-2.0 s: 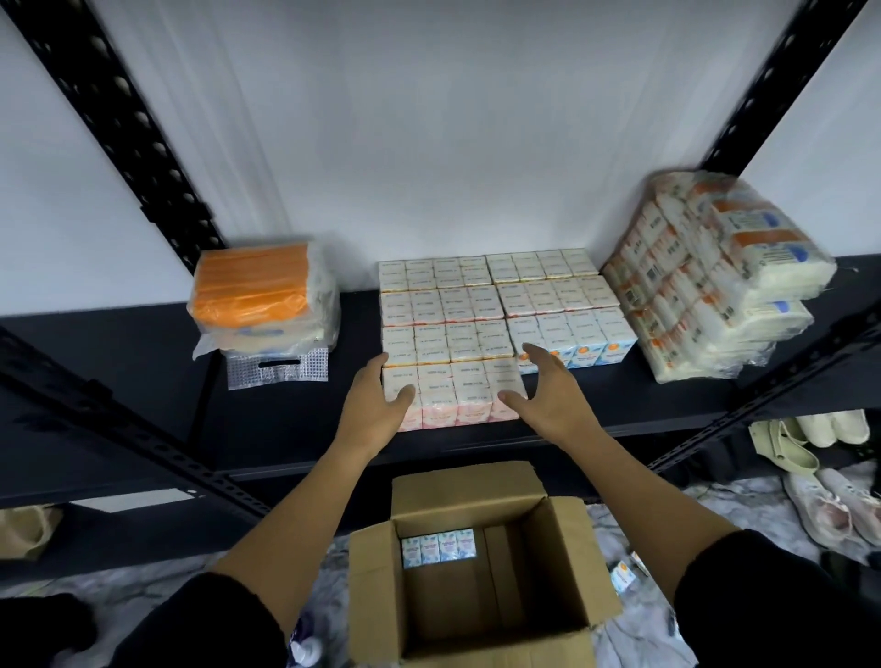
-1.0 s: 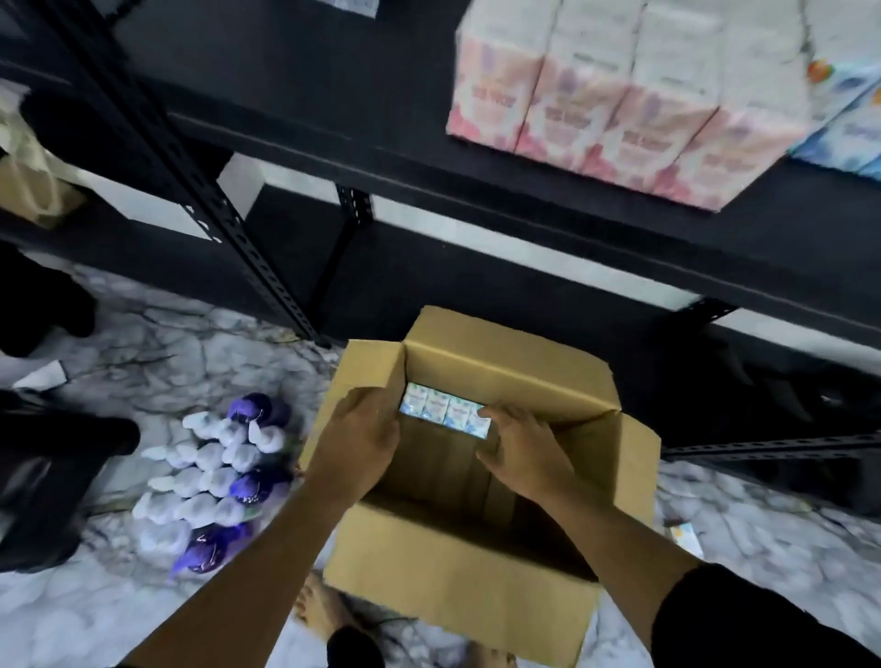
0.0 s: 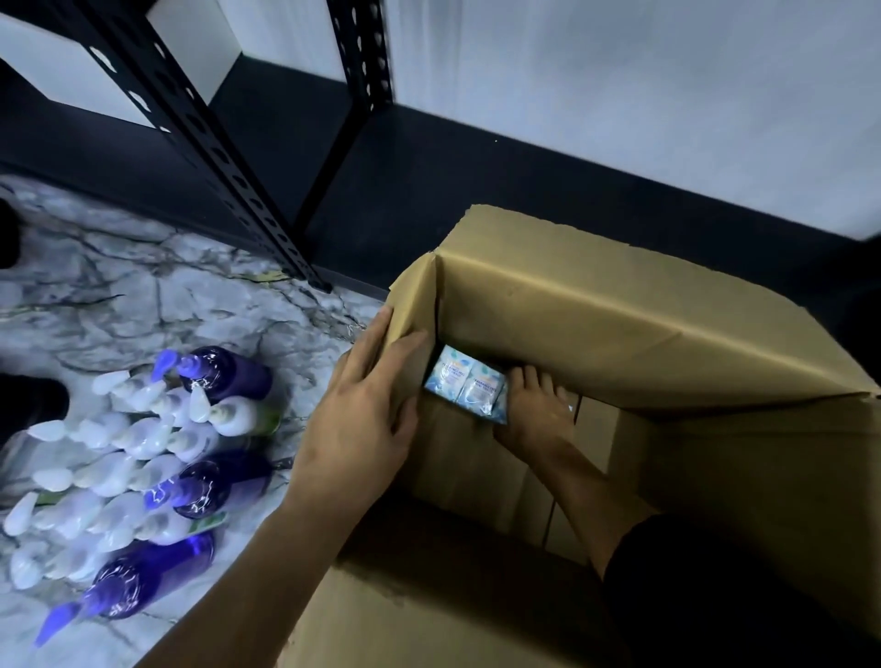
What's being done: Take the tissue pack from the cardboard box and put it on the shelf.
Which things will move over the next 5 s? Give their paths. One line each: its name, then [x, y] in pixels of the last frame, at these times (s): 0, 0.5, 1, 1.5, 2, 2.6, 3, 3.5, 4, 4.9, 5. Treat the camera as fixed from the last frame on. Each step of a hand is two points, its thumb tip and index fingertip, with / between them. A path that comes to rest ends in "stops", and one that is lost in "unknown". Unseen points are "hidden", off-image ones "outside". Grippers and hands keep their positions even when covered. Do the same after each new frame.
blue tissue multipack: [490, 393] [599, 415] hidden hidden hidden hidden hidden hidden hidden hidden hidden
left hand: [410, 399]/[426, 325] [445, 387]/[429, 265] unknown
right hand: [495, 427]/[512, 376] [601, 475]/[621, 355] unknown

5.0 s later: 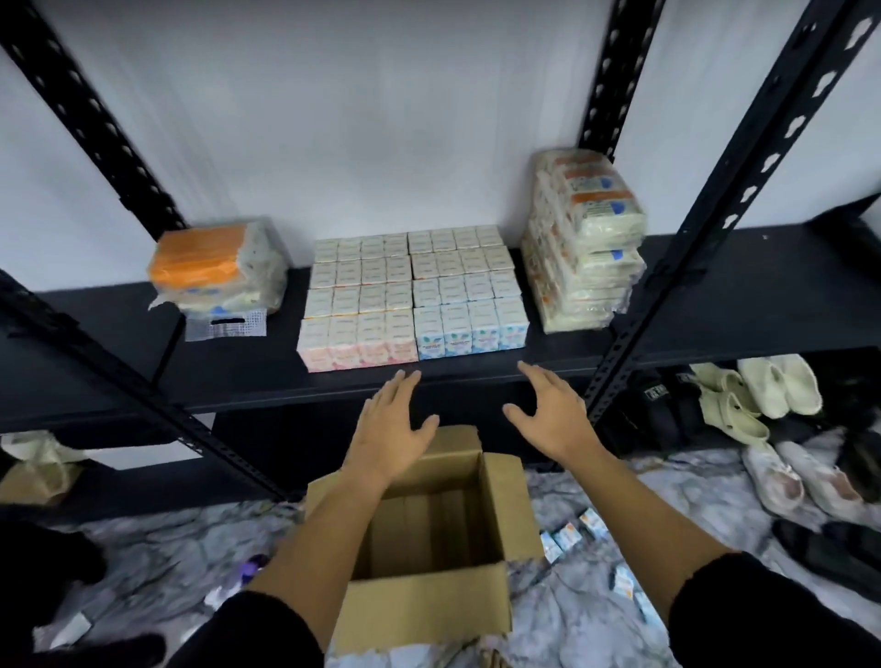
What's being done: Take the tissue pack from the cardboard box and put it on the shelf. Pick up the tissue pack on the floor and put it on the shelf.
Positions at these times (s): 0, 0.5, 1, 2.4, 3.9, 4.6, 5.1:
small blue tissue packet: [567, 537] [567, 537] [567, 537] [570, 533] [581, 553] [601, 532] [625, 465]
small blue tissue packet: [624, 581] [624, 581] [624, 581] [624, 581] [619, 583] [639, 530] [662, 468]
small blue tissue packet: [647, 607] [647, 607] [647, 607] [644, 594] [624, 573] [644, 547] [688, 465]
left hand: [436, 413]/[416, 368] [540, 491]/[517, 440] [646, 520]/[611, 476] [579, 554]/[569, 528] [594, 570]/[578, 542] [618, 548]/[597, 516] [650, 482]/[613, 440]
right hand: [505, 402]/[522, 360] [614, 503]/[641, 459] [739, 543]/[743, 497] [635, 601]/[646, 581] [618, 586]/[634, 561] [633, 558]/[648, 553] [673, 487]/[681, 469]

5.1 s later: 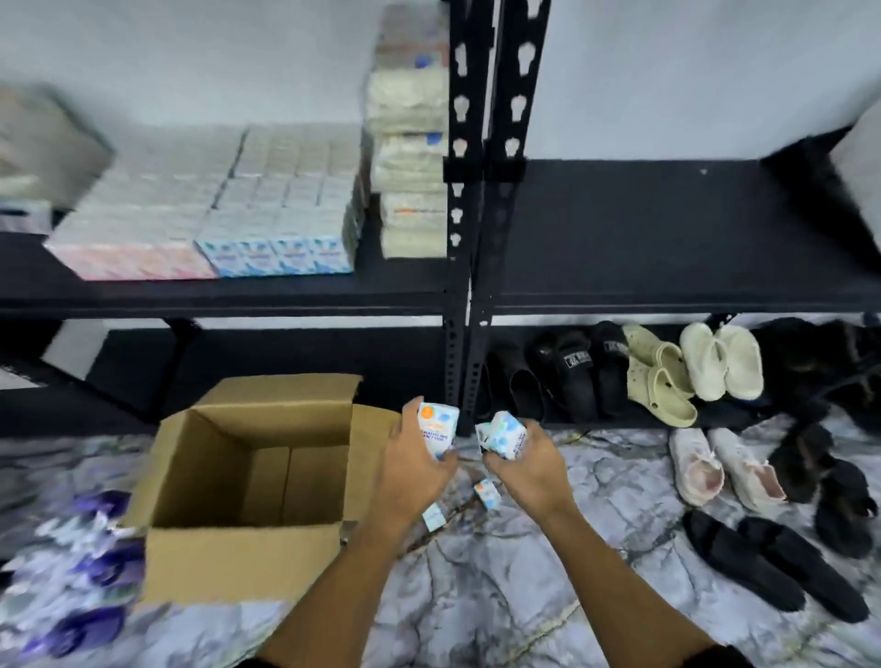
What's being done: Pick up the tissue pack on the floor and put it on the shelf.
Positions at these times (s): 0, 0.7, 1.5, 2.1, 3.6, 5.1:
small blue tissue packet: [436, 427] [104, 403] outside outside [12, 231] [12, 233]
small blue tissue packet: [487, 437] [240, 389] [78, 278] [48, 194] [14, 209] [66, 240]
small blue tissue packet: [507, 434] [257, 382] [74, 268] [37, 178] outside [21, 175]
left hand: [450, 449]/[420, 396] [116, 432]/[33, 357] outside outside outside [5, 260]/outside
right hand: [485, 459]/[506, 440] [224, 427]/[263, 373] [43, 302]/[88, 255] [14, 211]/[37, 160] outside [14, 195]/[13, 158]

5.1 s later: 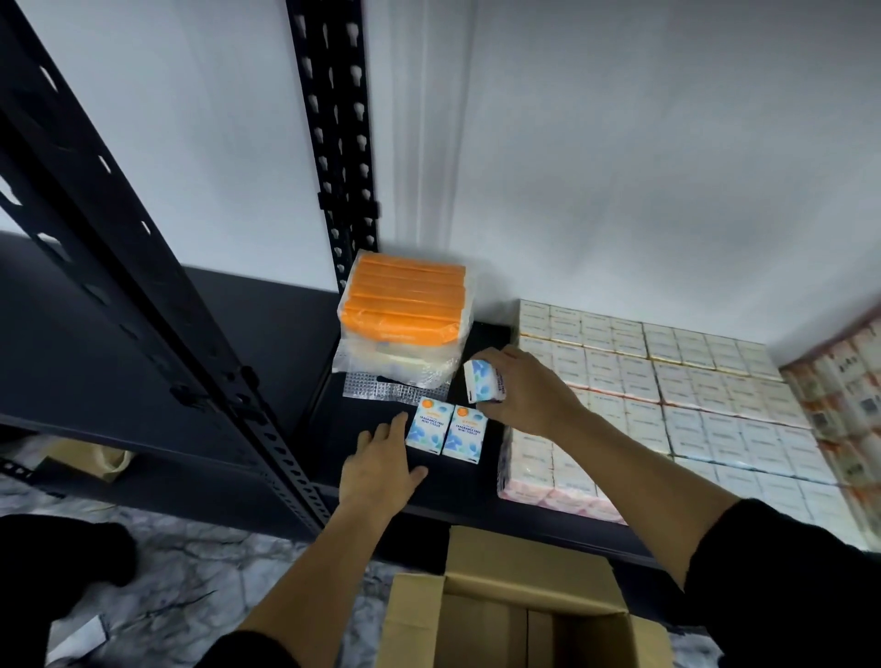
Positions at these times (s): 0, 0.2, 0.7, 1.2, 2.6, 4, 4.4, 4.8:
small blue tissue packet: [465, 434] [465, 434] [465, 434] hidden [471, 428] [487, 442] stops
small blue tissue packet: [483, 381] [507, 377] [513, 395] [454, 442] [421, 475] [437, 479] stops
left hand: [425, 462]/[400, 405] [448, 455]/[435, 390] [455, 443]/[444, 399] [398, 451]/[393, 416] [418, 500]/[430, 423] outside outside outside
right hand: [477, 407]/[472, 357] [493, 398]/[505, 358] [500, 410]/[507, 363] [448, 471]/[460, 398] [436, 488]/[462, 425] outside outside outside

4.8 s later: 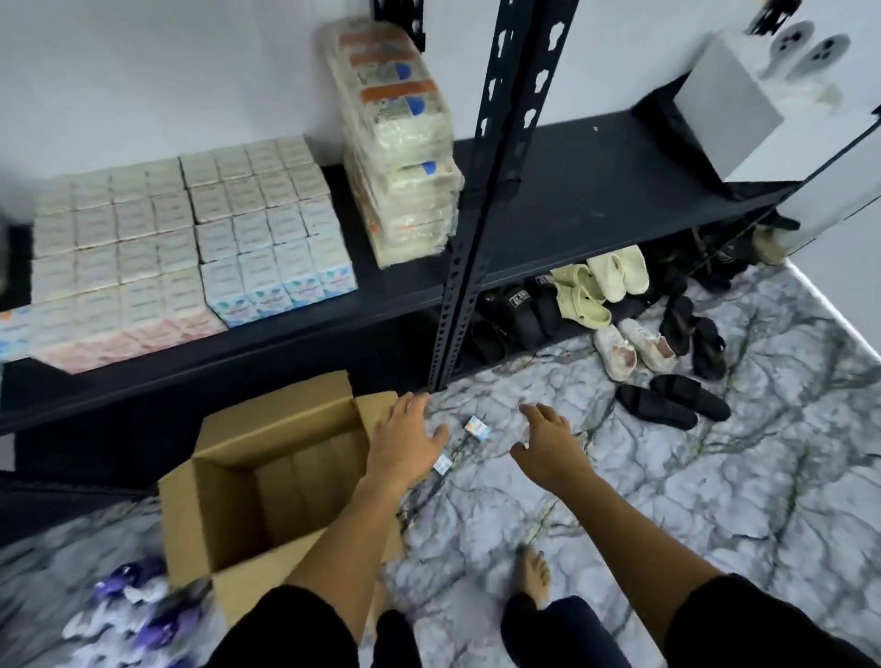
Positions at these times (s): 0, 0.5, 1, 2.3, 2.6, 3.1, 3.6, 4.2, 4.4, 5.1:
small blue tissue packet: [442, 464] [442, 464] [442, 464] [476, 430] [462, 425] [363, 477] [225, 533] outside outside outside
small blue tissue packet: [478, 428] [478, 428] [478, 428] [503, 408] [498, 389] [430, 415] [333, 444] [124, 378] [66, 373] outside
left hand: [445, 422]/[426, 393] [480, 446]/[456, 429] [464, 464]/[445, 452] [485, 433]/[460, 403] [479, 431]/[446, 402] [390, 505]/[335, 470] [269, 552]/[161, 514] [7, 478]/outside outside outside
right hand: [513, 444]/[525, 404] [555, 422]/[541, 389] [506, 437]/[490, 414] [506, 422]/[491, 387] [506, 414]/[486, 363] [438, 454]/[418, 380] [334, 493]/[321, 405] [104, 424]/[98, 334] [38, 417]/[38, 327] outside

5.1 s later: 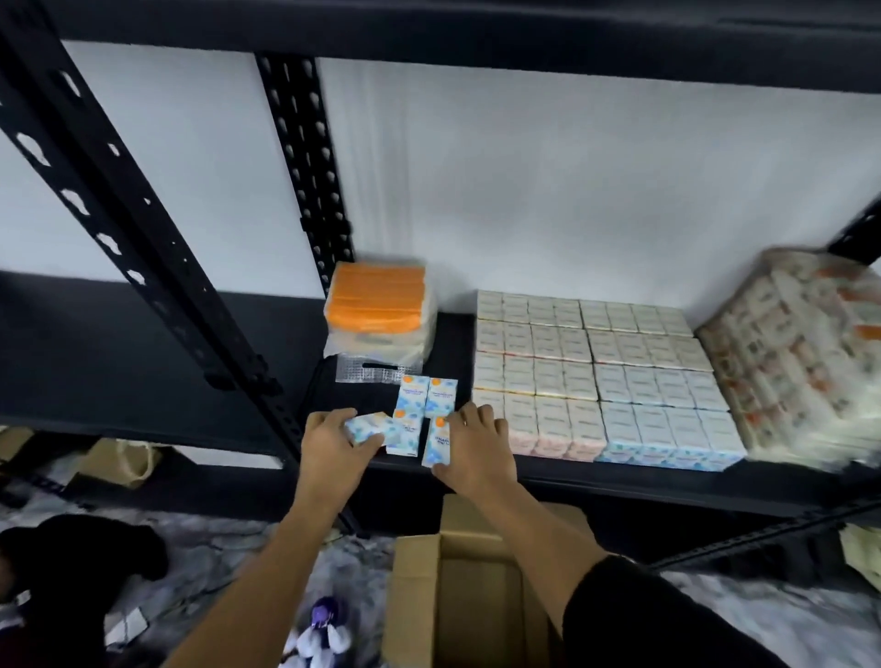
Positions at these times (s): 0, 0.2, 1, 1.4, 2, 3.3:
small blue tissue packet: [369, 428] [369, 418] [378, 413] [410, 397] [425, 400] [429, 401]
left hand: [377, 432]/[352, 410] [382, 424]/[361, 400] [389, 420]/[371, 396] [425, 399]/[403, 383] [440, 412]/[409, 387] [447, 410]/[424, 379]
right hand: [433, 462]/[452, 417] [432, 451]/[448, 412] [428, 446]/[439, 401] [488, 430]/[488, 394] [491, 436]/[488, 401] [502, 434]/[509, 397]

